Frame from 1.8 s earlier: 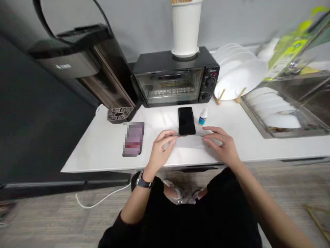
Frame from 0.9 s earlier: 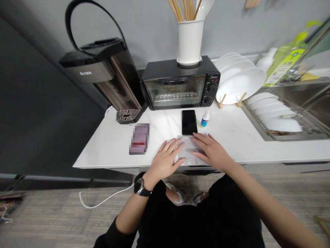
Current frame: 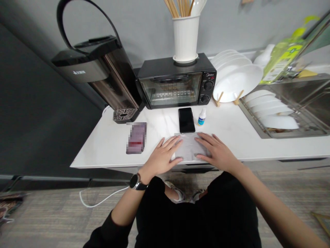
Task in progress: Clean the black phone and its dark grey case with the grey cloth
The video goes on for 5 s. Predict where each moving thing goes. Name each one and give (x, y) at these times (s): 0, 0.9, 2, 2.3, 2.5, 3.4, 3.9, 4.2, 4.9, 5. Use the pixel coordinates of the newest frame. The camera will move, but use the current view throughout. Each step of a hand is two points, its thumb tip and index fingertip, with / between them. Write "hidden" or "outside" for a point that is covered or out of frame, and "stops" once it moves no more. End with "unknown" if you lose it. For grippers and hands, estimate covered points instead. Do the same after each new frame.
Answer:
small blue and white spray bottle: (202, 118) (200, 153) (219, 181) (234, 168) (229, 169) (205, 141) (202, 143) (202, 144) (210, 175) (210, 173)
small translucent bottle cap: (204, 111) (189, 149) (186, 186) (167, 166) (167, 148) (168, 143) (165, 142) (164, 143) (197, 124) (202, 122)
left hand: (182, 160)/(183, 142) (201, 161)/(190, 158) (193, 190)/(178, 188) (172, 166)/(167, 168) (172, 147)/(169, 150) (172, 142)/(170, 146) (171, 141)/(169, 145) (170, 140)/(168, 144) (211, 181)/(195, 182) (212, 181)/(197, 181)
right hand: (197, 156)/(195, 140) (197, 156)/(197, 152) (216, 185)/(217, 180) (234, 161)/(223, 164) (226, 158)/(218, 160) (200, 142)/(191, 132) (198, 144)/(191, 138) (198, 145)/(193, 141) (209, 181)/(194, 176) (208, 183)/(194, 175)

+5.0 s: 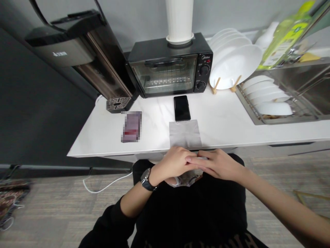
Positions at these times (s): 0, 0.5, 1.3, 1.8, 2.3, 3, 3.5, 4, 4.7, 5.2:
small blue and white spray bottle: (202, 158) (216, 104) (215, 98) stops
small translucent bottle cap: (196, 109) (220, 96) (219, 88) stops
black smartphone: (181, 108) (181, 108) (180, 106) (186, 104) (182, 95) (185, 97) (181, 100) (179, 103) (175, 107) (180, 107)
dark grey phone case: hidden hidden hidden hidden hidden (187, 98) (183, 99) (190, 108) (183, 108) (171, 122)
left hand: (204, 165)/(190, 166) (178, 113)/(171, 112) (178, 114)/(176, 100) (182, 113)/(181, 98) (184, 106)/(176, 92) (186, 112)/(179, 89) unknown
right hand: (199, 167)/(186, 160) (212, 105)/(230, 83) (184, 93)/(182, 93) (191, 90)/(190, 98) (190, 88)/(186, 93) (192, 88)/(187, 95) (197, 84)/(193, 91) (198, 84)/(194, 93) (193, 90)/(190, 96) (191, 126)/(191, 123)

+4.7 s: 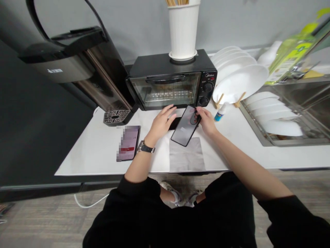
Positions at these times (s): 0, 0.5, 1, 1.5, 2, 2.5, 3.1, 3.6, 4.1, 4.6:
grey cleaning cloth: (186, 154) (187, 156) (195, 143) (184, 144) (184, 145) (183, 147) (182, 147) (189, 141) (199, 139) (202, 141)
dark grey phone case: (186, 125) (173, 140) (185, 150) (195, 144) (194, 145) (194, 147) (193, 147) (194, 148) (189, 149) (190, 148)
left hand: (179, 120)/(180, 111) (173, 152)/(165, 132) (187, 163)/(181, 135) (183, 160)/(179, 134) (179, 159)/(179, 133) (178, 159)/(177, 132) (177, 160)/(177, 132) (183, 160)/(178, 132) (185, 161)/(179, 132) (185, 162)/(179, 133)
right hand: (197, 108)/(193, 112) (195, 147)/(194, 142) (197, 150)/(197, 150) (180, 170)/(177, 154) (172, 175)/(175, 154) (169, 171)/(175, 151) (168, 172)/(174, 153) (172, 165)/(180, 147) (185, 157)/(194, 143) (194, 157)/(198, 144)

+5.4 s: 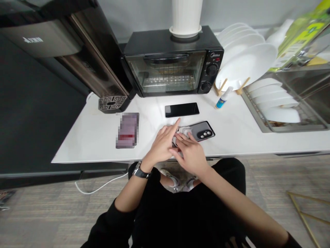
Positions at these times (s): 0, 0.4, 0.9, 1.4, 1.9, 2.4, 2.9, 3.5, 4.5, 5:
grey cleaning cloth: (182, 132) (202, 129) (203, 129) (199, 129) (193, 135) (187, 136) (184, 136) (192, 130) (187, 132) (185, 133)
dark grey phone case: (194, 132) (191, 134) (191, 134) (189, 136) (193, 134) (194, 134) (195, 132) (193, 132) (195, 133) (196, 134)
right hand: (173, 150)/(176, 138) (192, 142)/(196, 131) (200, 143)/(199, 132) (196, 146)/(195, 135) (194, 150)/(191, 139) (184, 153)/(183, 140) (177, 155)/(179, 141) (187, 145)/(188, 133) (184, 147)/(182, 136) (178, 155)/(177, 139)

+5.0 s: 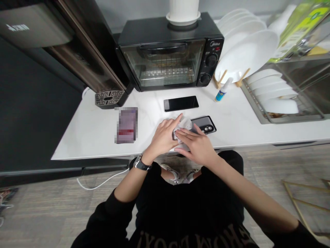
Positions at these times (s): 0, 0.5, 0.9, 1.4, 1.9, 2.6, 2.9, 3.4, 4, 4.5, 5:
grey cleaning cloth: (184, 126) (183, 128) (194, 128) (203, 127) (206, 124) (183, 129) (207, 121) (205, 121) (187, 127) (199, 127) (203, 124)
right hand: (178, 148)/(177, 133) (177, 149)/(178, 134) (190, 149)/(187, 135) (198, 144)/(196, 131) (201, 140)/(200, 128) (182, 152)/(179, 138) (197, 140)/(198, 125) (196, 138)/(196, 125) (184, 149)/(182, 134) (193, 144)/(189, 134) (191, 140)/(191, 129)

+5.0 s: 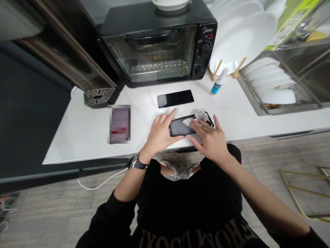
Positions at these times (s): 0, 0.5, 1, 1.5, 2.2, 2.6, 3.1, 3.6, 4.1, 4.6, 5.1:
grey cleaning cloth: (198, 119) (179, 122) (176, 124) (198, 111) (174, 121) (177, 124) (180, 117) (189, 111) (182, 116) (179, 121) (179, 123)
dark grey phone case: (189, 125) (191, 121) (189, 121) (185, 122) (187, 118) (188, 119) (188, 119) (184, 122) (191, 119) (192, 120) (189, 120)
left hand: (183, 136)/(176, 109) (179, 133)/(174, 110) (179, 133)/(174, 111) (181, 134)/(172, 110) (178, 131)/(171, 110) (176, 129)/(173, 110) (179, 130)/(172, 108) (182, 132)/(171, 108) stops
right hand: (186, 137)/(186, 125) (176, 139)/(176, 128) (175, 140)/(174, 129) (184, 129)/(184, 120) (175, 138)/(174, 127) (173, 138)/(173, 129) (175, 134)/(174, 125) (184, 128)/(183, 118) (178, 132)/(175, 124) (174, 140)/(175, 126) (184, 139)/(175, 130)

